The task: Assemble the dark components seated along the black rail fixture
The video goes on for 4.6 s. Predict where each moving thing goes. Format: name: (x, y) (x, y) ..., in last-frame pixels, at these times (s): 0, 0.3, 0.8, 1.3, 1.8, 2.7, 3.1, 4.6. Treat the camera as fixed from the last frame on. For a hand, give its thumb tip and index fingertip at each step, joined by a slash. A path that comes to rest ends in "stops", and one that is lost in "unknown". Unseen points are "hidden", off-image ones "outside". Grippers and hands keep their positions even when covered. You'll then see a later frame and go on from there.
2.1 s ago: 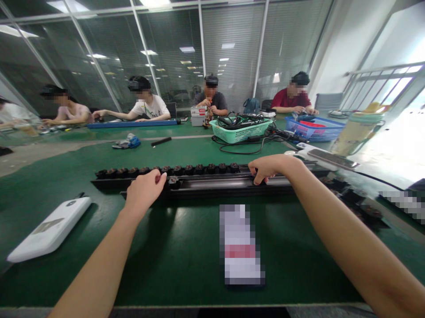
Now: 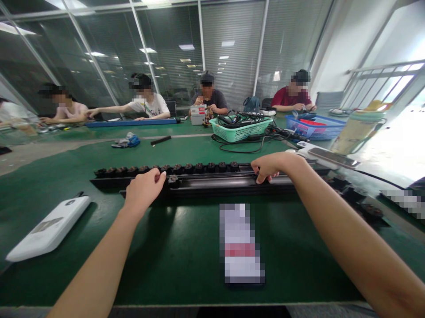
small black socket component: (260, 177) (261, 177) (261, 176) (261, 177) (265, 177) (270, 176) (270, 176) (274, 175)
right hand: (260, 183)/(258, 179) (261, 184)/(260, 180) (261, 184)/(260, 180) (262, 184)/(260, 179) (265, 183)/(264, 180) (269, 182)/(269, 180) (268, 183)/(269, 180) (269, 187)/(272, 179)

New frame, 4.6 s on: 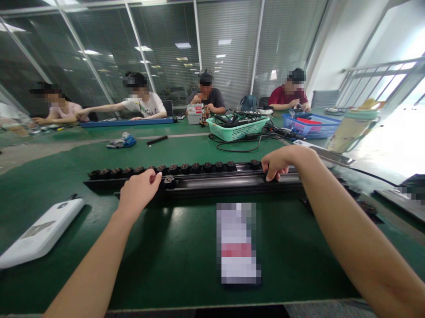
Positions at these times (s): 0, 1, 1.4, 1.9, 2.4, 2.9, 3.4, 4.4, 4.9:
right hand: (266, 186)/(268, 179) (269, 185)/(270, 178) (270, 183)/(270, 178) (269, 186)/(272, 178) (271, 186)/(274, 178) (272, 186)/(275, 178) (272, 186)/(275, 177) (271, 187)/(276, 178) (275, 185)/(278, 177)

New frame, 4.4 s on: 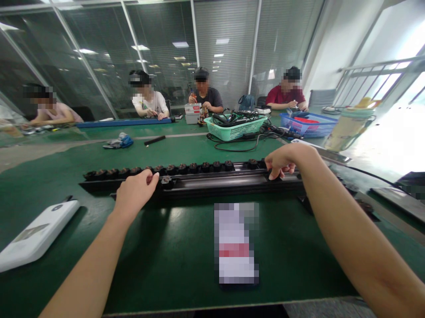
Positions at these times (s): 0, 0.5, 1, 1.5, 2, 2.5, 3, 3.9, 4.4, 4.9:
small black socket component: (273, 174) (275, 174) (278, 173) (279, 173) (278, 174) (280, 173) (283, 172) (284, 172) stops
right hand: (268, 186)/(273, 177) (273, 184)/(275, 176) (275, 184)/(279, 174) (275, 183)/(279, 175) (273, 181)/(277, 174) (275, 182)/(279, 173) (277, 180)/(280, 172) (277, 177)/(278, 174) (278, 176)/(276, 173) (280, 173)/(276, 174)

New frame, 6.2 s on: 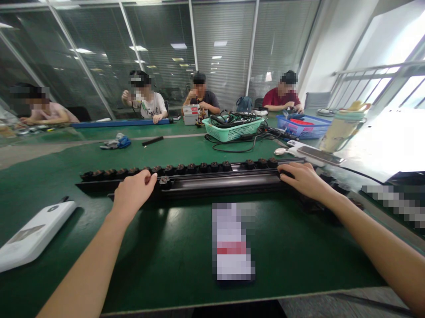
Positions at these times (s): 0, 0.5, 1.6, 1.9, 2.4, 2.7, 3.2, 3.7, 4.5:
small black socket component: (286, 173) (286, 173) (290, 172) (292, 171) (293, 172) (293, 171) (296, 171) (297, 171) (300, 170)
right hand: (281, 174)/(277, 173) (281, 174)/(277, 173) (284, 174)/(282, 168) (284, 174)/(285, 168) (286, 173)/(288, 168) (286, 173)/(288, 169) (287, 173)/(290, 169) (289, 173)/(291, 168) (291, 173)/(294, 168)

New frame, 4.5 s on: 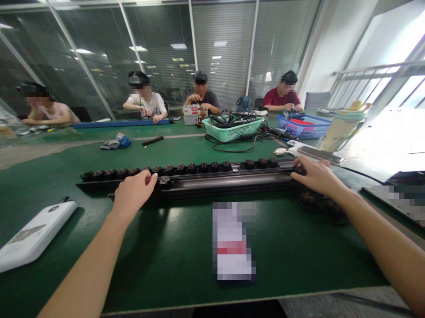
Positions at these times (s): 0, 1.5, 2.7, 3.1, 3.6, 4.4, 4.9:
small black socket component: (300, 170) (304, 169) (307, 168) stops
right hand: (291, 172)/(294, 168) (296, 171)/(300, 167) (297, 172)/(302, 167) stops

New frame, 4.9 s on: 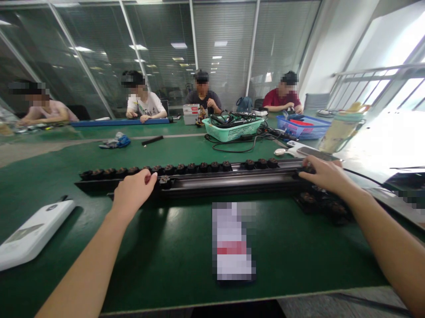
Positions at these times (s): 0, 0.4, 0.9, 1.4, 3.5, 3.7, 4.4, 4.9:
left hand: (157, 175)/(150, 183) (157, 175)/(151, 184) (157, 175)/(150, 183) (156, 175)/(150, 184) (167, 176)/(159, 184) (167, 176)/(160, 185) stops
right hand: (299, 172)/(305, 168) (300, 172)/(306, 168) (307, 166)/(315, 161) (304, 163)/(308, 159) (285, 170)/(294, 180) stops

